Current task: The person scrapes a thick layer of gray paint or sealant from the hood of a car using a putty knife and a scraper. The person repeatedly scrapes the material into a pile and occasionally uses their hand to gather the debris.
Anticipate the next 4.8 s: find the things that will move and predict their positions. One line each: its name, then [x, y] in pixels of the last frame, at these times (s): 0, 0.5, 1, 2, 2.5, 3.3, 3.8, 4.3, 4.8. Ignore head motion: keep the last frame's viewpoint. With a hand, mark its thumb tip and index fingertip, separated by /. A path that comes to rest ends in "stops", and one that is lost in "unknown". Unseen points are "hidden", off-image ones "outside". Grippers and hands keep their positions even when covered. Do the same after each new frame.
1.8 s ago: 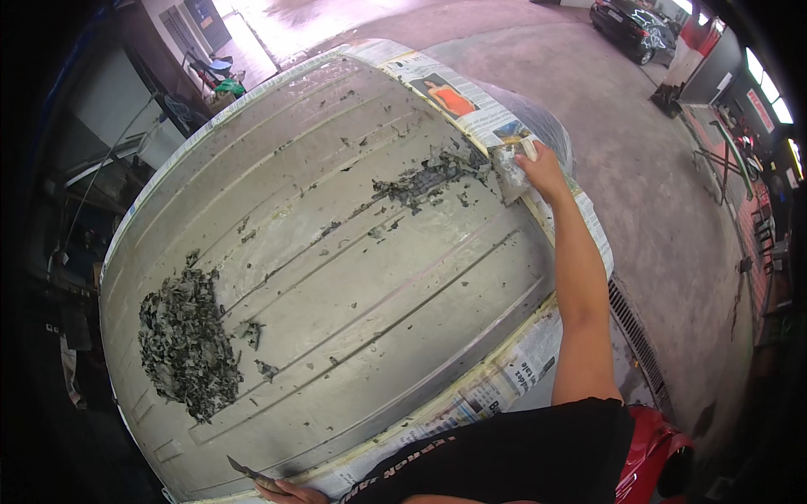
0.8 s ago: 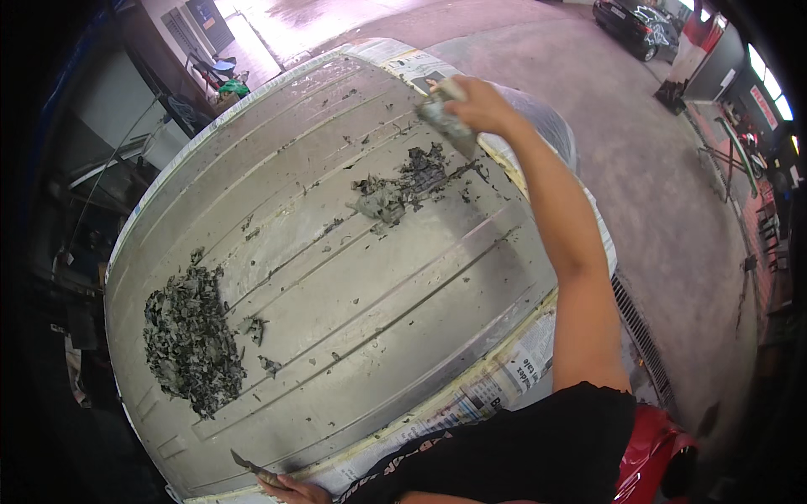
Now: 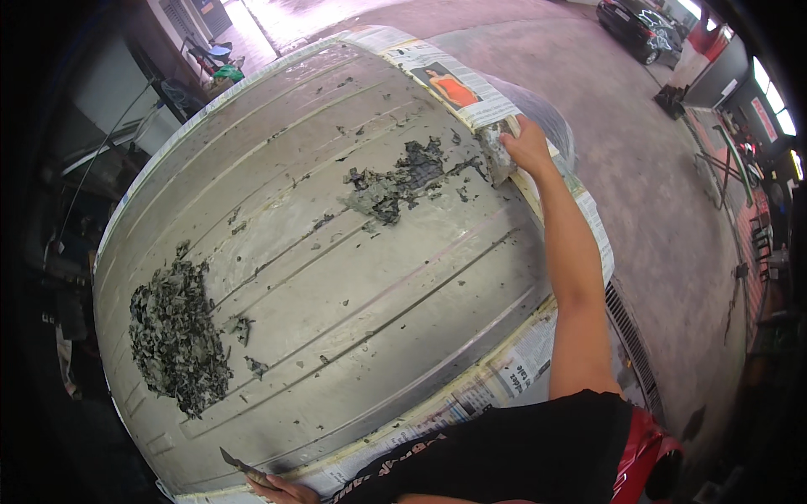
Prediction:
wide metal scraper: [497, 149] [508, 135] [505, 157] [480, 121] [475, 115] [456, 93] [431, 88] [329, 146] [451, 92]
right hand: [504, 135]/[509, 120] [513, 122]/[514, 111] [512, 141]/[517, 130] [483, 111]/[485, 101] [477, 104]/[481, 94] [452, 82]/[451, 72] [430, 74]/[432, 65] [331, 123]/[321, 107] [458, 78]/[456, 68]

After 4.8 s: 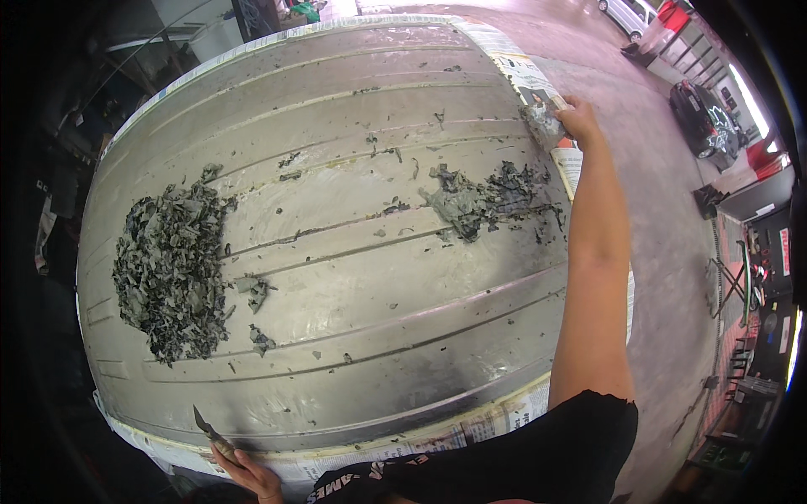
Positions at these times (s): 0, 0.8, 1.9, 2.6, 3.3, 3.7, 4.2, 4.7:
wide metal scraper: [543, 123] [485, 108] [541, 124] [543, 159] [549, 168] [544, 168] stops
right hand: [557, 114]/[556, 103] [498, 101]/[494, 84] [548, 112]/[545, 99] [548, 151]/[551, 131] [552, 157]/[560, 144] [548, 158]/[554, 154] [555, 159]/[554, 153] [547, 156]/[550, 147]

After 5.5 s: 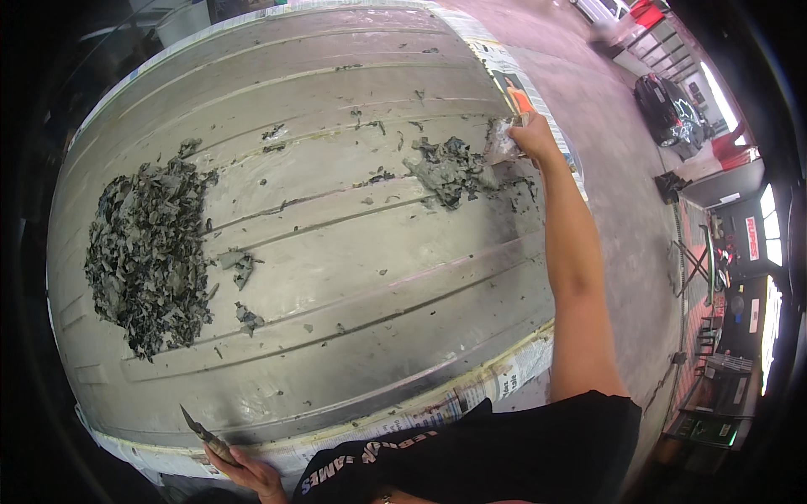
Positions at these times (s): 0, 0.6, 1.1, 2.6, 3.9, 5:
wide metal scraper: [502, 141] [464, 139] [495, 143] [531, 160] [495, 147] [457, 136]
right hand: [512, 130]/[514, 123] [467, 131]/[474, 120] [503, 136]/[510, 129] [548, 151]/[545, 153] [514, 140]/[510, 142] [468, 132]/[467, 126]

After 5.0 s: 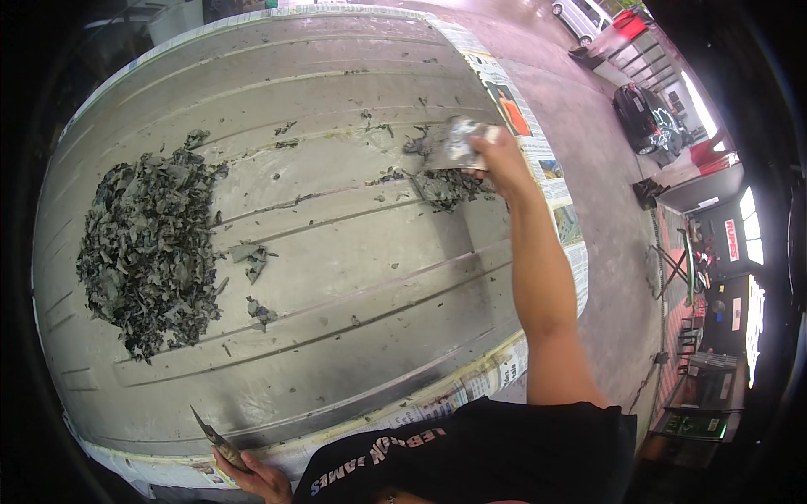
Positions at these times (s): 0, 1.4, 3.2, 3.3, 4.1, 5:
wide metal scraper: [462, 144] [520, 151] [457, 178] [461, 179] [470, 178] [416, 172]
small clump of gray paint scrapings: [446, 180] [269, 231] stops
right hand: [472, 140]/[470, 135] [530, 149]/[530, 131] [493, 180]/[472, 175] [493, 183]/[472, 177] [498, 178]/[484, 176] [450, 177]/[436, 178]

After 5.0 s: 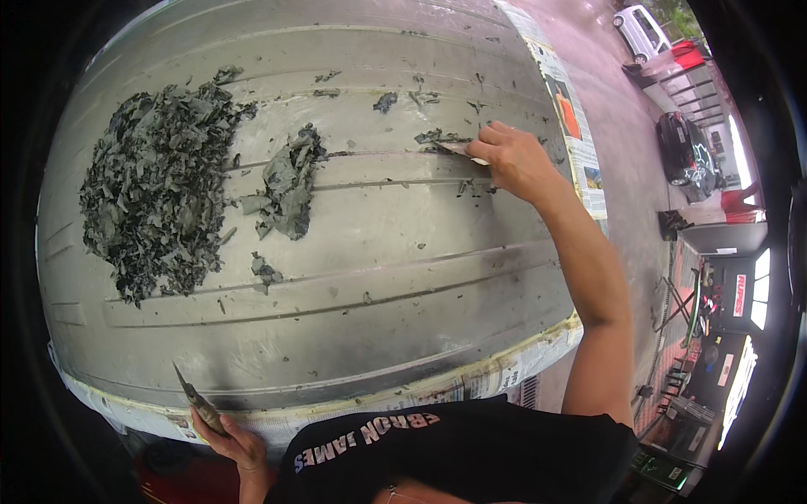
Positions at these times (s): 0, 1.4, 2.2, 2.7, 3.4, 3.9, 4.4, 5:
wide metal scraper: [458, 149] [392, 132] [397, 90] [402, 106] [538, 111] [356, 70] [514, 112] [317, 51]
right hand: [493, 162]/[479, 159] [430, 137]/[413, 133] [430, 105]/[411, 96] [440, 120]/[421, 110] [548, 96]/[555, 93] [369, 49]/[389, 32] [519, 94]/[526, 85] [343, 32]/[369, 10]

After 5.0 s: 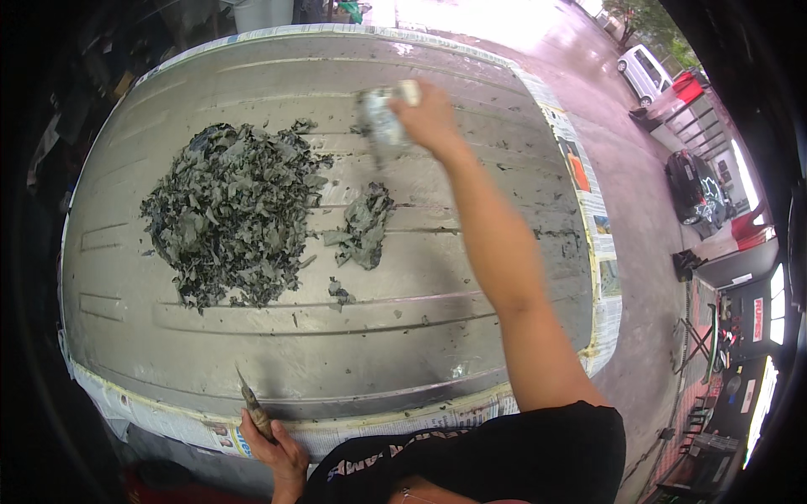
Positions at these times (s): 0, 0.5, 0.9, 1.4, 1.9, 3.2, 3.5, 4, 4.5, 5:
wide metal scraper: [385, 118] [517, 156] [361, 121] [544, 197] [439, 168] [335, 96] [462, 112] [411, 197] [373, 156] [210, 196]
right hand: [408, 106]/[425, 87] [519, 147]/[533, 134] [380, 106]/[400, 86] [550, 182]/[547, 177] [452, 157]/[452, 141] [344, 101]/[363, 72] [465, 113]/[475, 93] [441, 199]/[418, 190] [401, 161]/[377, 153] [244, 162]/[220, 170]

